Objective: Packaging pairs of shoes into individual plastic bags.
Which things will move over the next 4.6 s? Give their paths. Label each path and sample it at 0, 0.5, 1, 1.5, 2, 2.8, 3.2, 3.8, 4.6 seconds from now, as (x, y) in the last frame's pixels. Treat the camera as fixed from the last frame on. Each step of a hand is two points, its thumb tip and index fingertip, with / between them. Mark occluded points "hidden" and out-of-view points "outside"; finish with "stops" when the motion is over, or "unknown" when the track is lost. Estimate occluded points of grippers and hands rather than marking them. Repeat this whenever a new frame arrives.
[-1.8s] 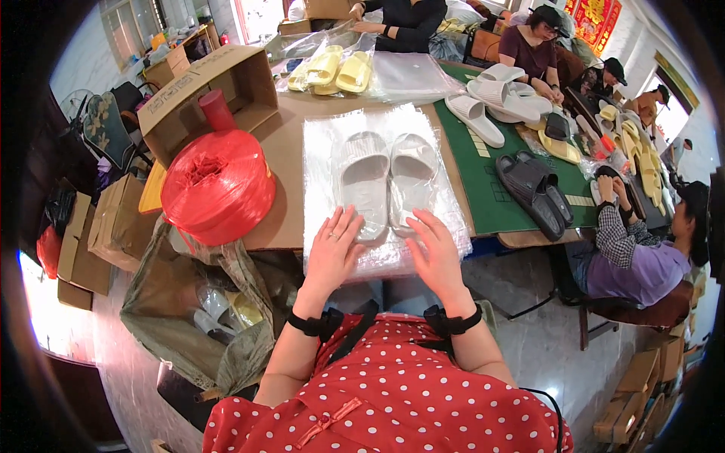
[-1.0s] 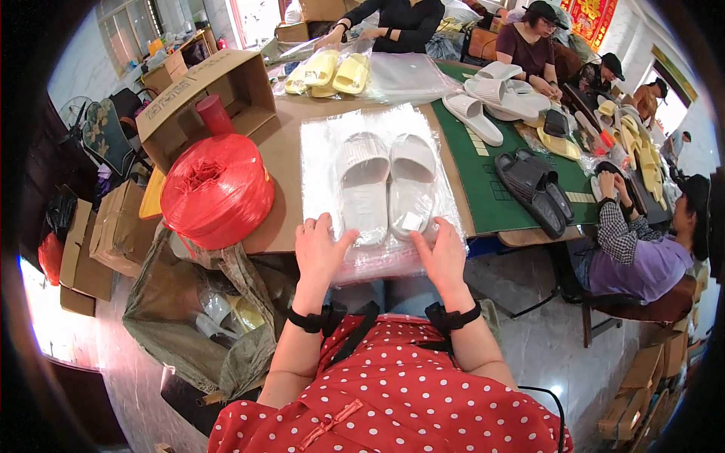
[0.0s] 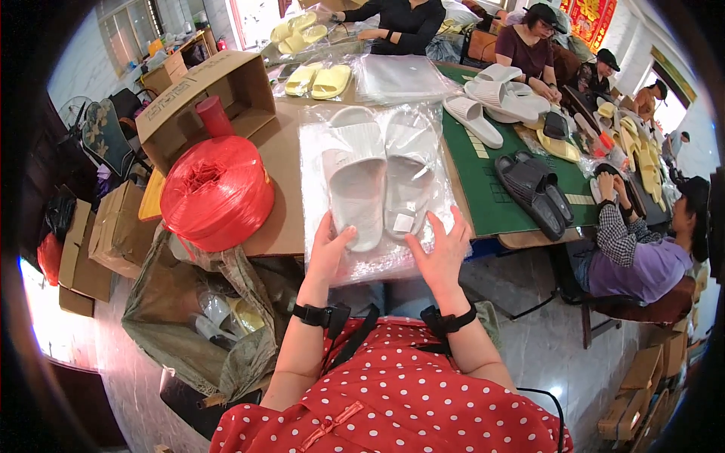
bagged pair of white slippers: (379, 177) (367, 170) (365, 169) (372, 171) (344, 180) (192, 312) (203, 308) stops
pair of black slippers: (535, 193) (535, 193) (535, 193) (535, 193) (535, 193) (535, 193) (535, 193) (535, 193) (495, 194)
left hand: (354, 228)/(344, 205) (344, 228)/(334, 203) (341, 225)/(334, 202) (341, 228)/(337, 203) (349, 248)/(338, 222) (229, 324)/(216, 329) (212, 303)/(213, 312) (341, 264)/(340, 239) (359, 261)/(357, 235)
right hand: (412, 237)/(435, 217) (406, 226)/(437, 194) (411, 230)/(436, 198) (422, 228)/(432, 203) (382, 254)/(399, 218) (399, 248)/(405, 227) (401, 250)/(407, 230) (493, 204)/(500, 193) (498, 204)/(513, 189)

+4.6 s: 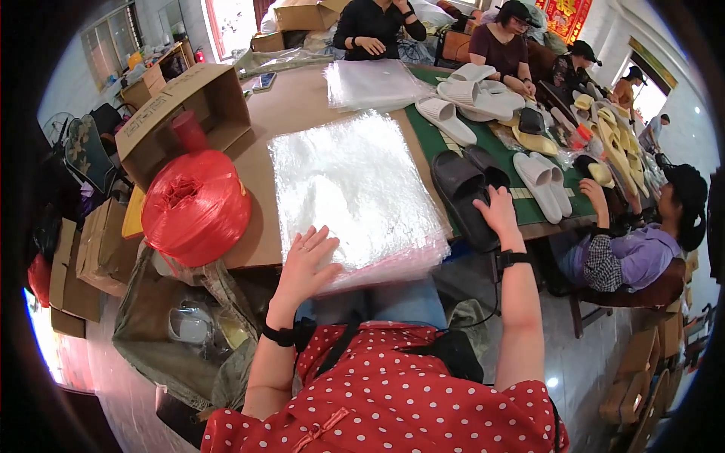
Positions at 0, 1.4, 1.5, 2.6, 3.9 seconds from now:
pair of black slippers: (471, 193) (353, 226) (352, 231) (487, 225) (450, 239)
left hand: (337, 268)/(334, 242) (332, 266)/(333, 241) (330, 267)/(333, 242) (354, 252)/(356, 232) (336, 222)/(343, 219)
right hand: (475, 202)/(490, 187) (364, 218)/(371, 209) (351, 226)/(357, 213) (489, 240)/(488, 232) (462, 254)/(465, 242)

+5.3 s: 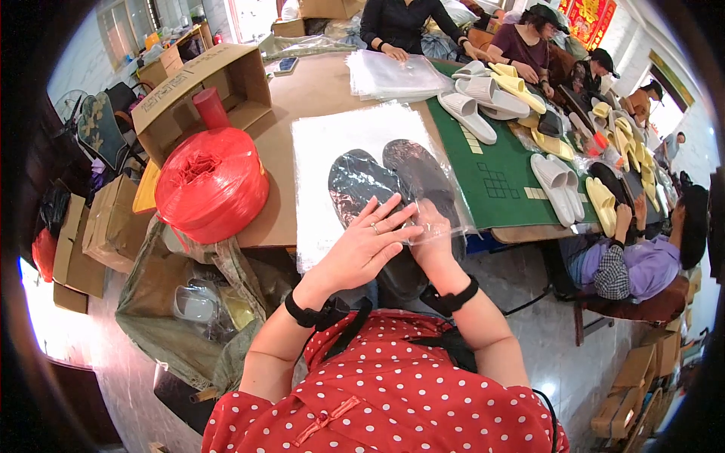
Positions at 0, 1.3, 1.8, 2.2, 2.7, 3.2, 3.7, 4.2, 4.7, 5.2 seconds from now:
pair of black slippers: (394, 210) (370, 179) (367, 174) (370, 180) (370, 180) (373, 177) (382, 152) (377, 158) (368, 162) (371, 174)
clear plastic bag: (379, 185) (375, 189) (367, 188) (371, 192) (375, 193) (376, 188) (382, 156) (378, 161) (370, 166) (370, 178)
left hand: (399, 245)/(420, 230) (308, 254)/(315, 228) (308, 255)/(319, 235) (301, 219)/(306, 231) (310, 225)/(311, 229) (309, 219)/(314, 224) (300, 178)/(306, 179) (312, 198)/(302, 187) (307, 208)/(302, 202) (329, 218)/(313, 188)
right hand: (404, 216)/(410, 214) (444, 234)/(448, 228) (427, 226)/(429, 202) (449, 228)/(454, 207) (454, 216)/(452, 212) (450, 209)/(445, 209) (466, 160)/(461, 158) (451, 177)/(460, 165) (442, 191)/(450, 183) (425, 206)/(424, 181)

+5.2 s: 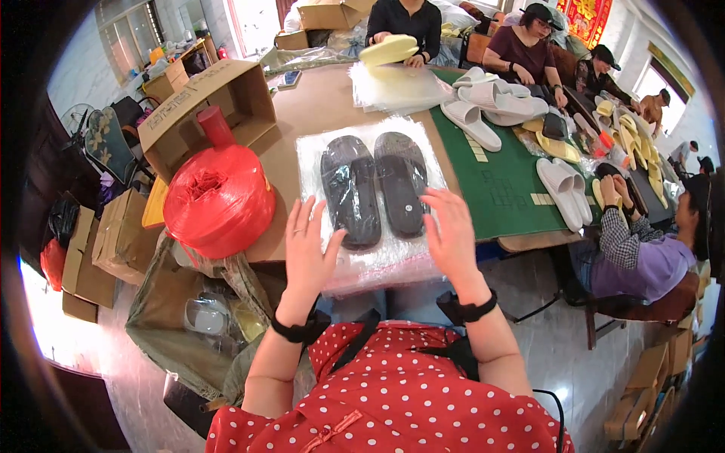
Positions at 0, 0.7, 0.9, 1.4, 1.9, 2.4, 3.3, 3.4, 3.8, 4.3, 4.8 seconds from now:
pair of black slippers: (375, 188) (377, 188) (379, 187) (385, 178) (385, 184) (395, 160) (171, 219) (155, 252) (213, 312) (183, 297) (202, 291)
clear plastic bag: (375, 193) (378, 193) (379, 192) (385, 178) (385, 184) (397, 162) (175, 221) (158, 254) (216, 313) (186, 299) (204, 293)
left hand: (335, 233)/(318, 203) (359, 241)/(326, 214) (358, 237)/(330, 207) (368, 231)/(341, 196) (360, 227)/(358, 204) (357, 244)/(352, 206) (238, 275)/(213, 268) (212, 286)/(193, 288) (237, 323)/(224, 323) (215, 302)/(212, 300) (276, 261)/(263, 238)
right hand: (431, 219)/(429, 194) (397, 244)/(405, 211) (397, 244)/(406, 212) (399, 242)/(409, 209) (412, 229)/(430, 197) (416, 227)/(424, 206) (413, 249)/(418, 217) (414, 243)/(420, 216) (406, 241)/(413, 226) (400, 246)/(408, 231) (401, 254)/(408, 235)

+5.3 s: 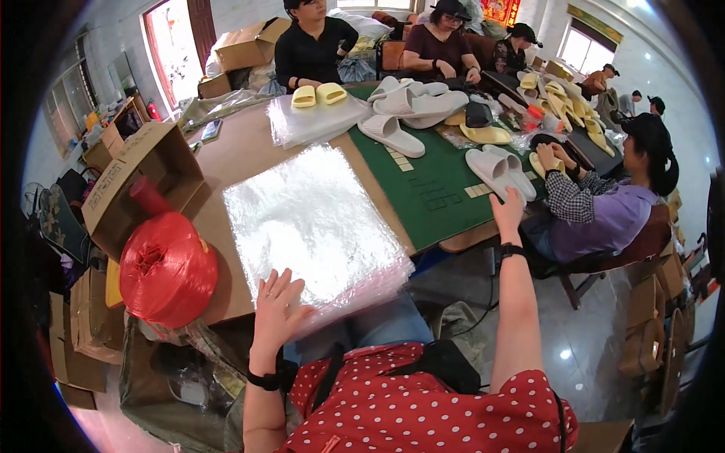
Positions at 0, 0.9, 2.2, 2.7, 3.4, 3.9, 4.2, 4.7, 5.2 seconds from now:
pair of white slippers: (501, 173) (421, 193) (412, 198) (423, 187) (318, 258) (342, 237) (410, 219) (404, 260) (364, 297)
clear plastic bag: hidden hidden hidden hidden (244, 254) (244, 254) (244, 254) (271, 263) (261, 259)
right hand: (492, 196)/(506, 188) (415, 236)/(434, 229) (409, 199)/(426, 191) (433, 186)/(445, 193) (332, 273)/(340, 249) (342, 226)/(359, 230) (417, 219)/(419, 231) (422, 270)/(419, 261) (373, 301)/(380, 294)

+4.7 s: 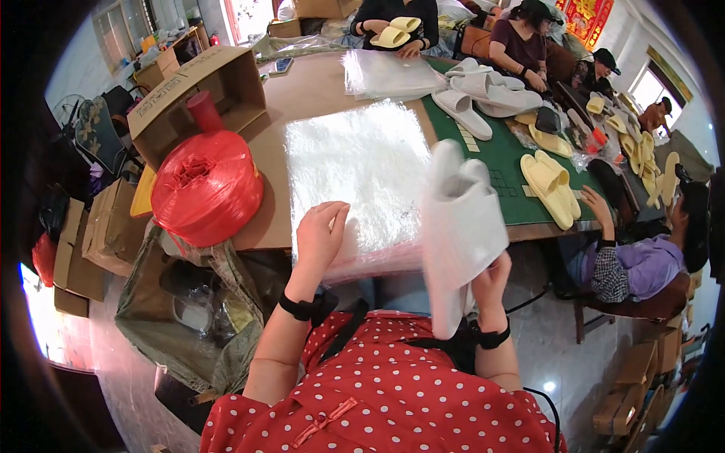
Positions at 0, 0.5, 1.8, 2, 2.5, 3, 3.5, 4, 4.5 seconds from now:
pair of white slippers: (462, 232) (412, 258) (344, 200) (347, 205) (351, 194) (359, 177) (366, 194) (371, 190) (371, 190)
clear plastic bag: (360, 187) (357, 178) (330, 205) (330, 205) (348, 200) (354, 191) (355, 209) (361, 208) (368, 203)
left hand: (345, 211)/(345, 208) (354, 210)/(361, 197) (311, 232)/(314, 210) (343, 261)/(321, 209) (327, 259)/(305, 211) (315, 226)/(304, 203) (302, 256)/(292, 222) (309, 248)/(294, 228) (304, 246)/(293, 217)
right hand: (471, 248)/(470, 239) (415, 265)/(423, 261) (365, 245)/(369, 210) (384, 273)/(375, 227) (386, 245)/(389, 214) (392, 239)/(399, 215) (443, 239)/(442, 243) (426, 238)/(428, 224) (456, 231)/(451, 215)

